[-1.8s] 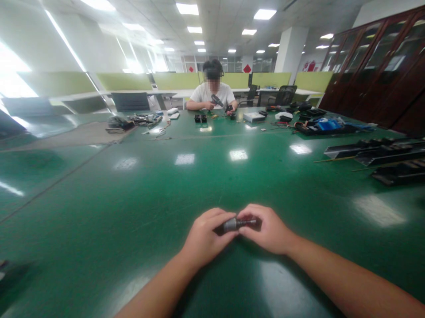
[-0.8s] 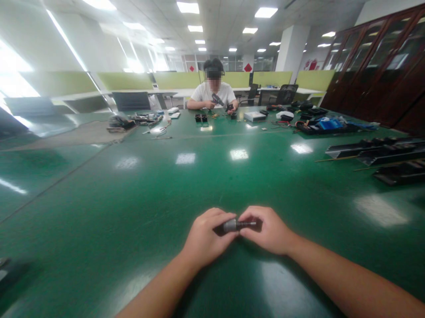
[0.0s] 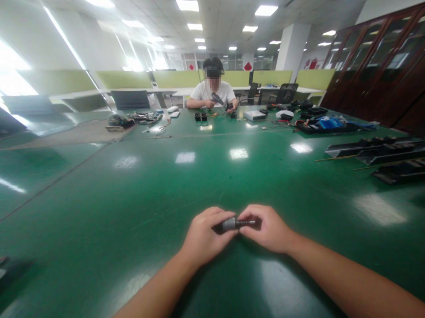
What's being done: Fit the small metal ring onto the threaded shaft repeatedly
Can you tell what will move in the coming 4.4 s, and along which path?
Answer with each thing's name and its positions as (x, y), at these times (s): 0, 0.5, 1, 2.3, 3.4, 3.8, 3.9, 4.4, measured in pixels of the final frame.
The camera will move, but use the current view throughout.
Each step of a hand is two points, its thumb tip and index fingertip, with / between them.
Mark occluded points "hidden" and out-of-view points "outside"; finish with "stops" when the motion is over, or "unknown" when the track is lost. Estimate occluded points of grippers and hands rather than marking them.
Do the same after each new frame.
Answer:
black and silver cylindrical part with threaded shaft: (232, 224) (232, 224) (231, 223) (230, 222) (228, 219) stops
left hand: (236, 230)/(238, 218) (235, 229)/(237, 218) (236, 229)/(237, 218) (235, 227)/(236, 216) (231, 224)/(233, 212) stops
right hand: (244, 230)/(240, 225) (243, 229)/(240, 224) (243, 227)/(240, 224) (243, 226)/(241, 223) (243, 222)/(244, 220) (245, 221)/(245, 219) stops

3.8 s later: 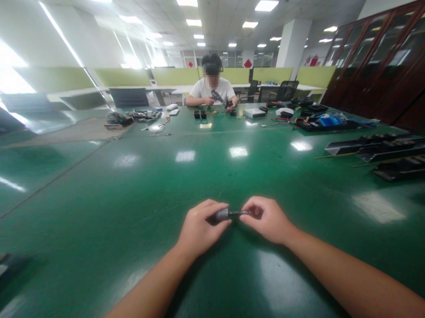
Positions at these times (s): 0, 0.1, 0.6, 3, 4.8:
left hand: (229, 220)/(230, 209) (228, 220)/(230, 208) (228, 219)/(229, 207) (206, 249)/(211, 230) unknown
right hand: (244, 218)/(243, 216) (243, 218)/(243, 216) (244, 216)/(245, 215) (236, 228)/(240, 228) (236, 237)/(234, 234)

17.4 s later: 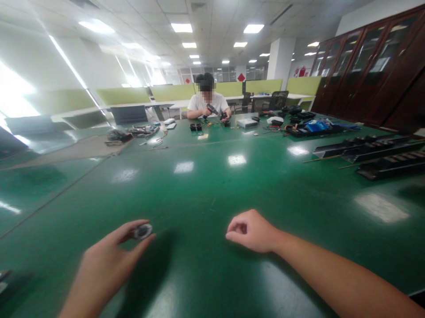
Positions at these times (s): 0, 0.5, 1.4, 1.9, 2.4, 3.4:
black and silver cylindrical part with threaded shaft: (142, 231) (223, 222) (223, 217) (224, 218) stops
left hand: (167, 232)/(162, 224) (230, 229)/(232, 218) (234, 225)/(230, 219) (232, 222)/(229, 211) (227, 221)/(228, 211) (227, 223)/(227, 214)
right hand: (227, 237)/(229, 238) (240, 224)/(233, 222) (235, 227)/(231, 220) (238, 228)/(227, 214) (237, 230)/(226, 213) (238, 224)/(231, 208)

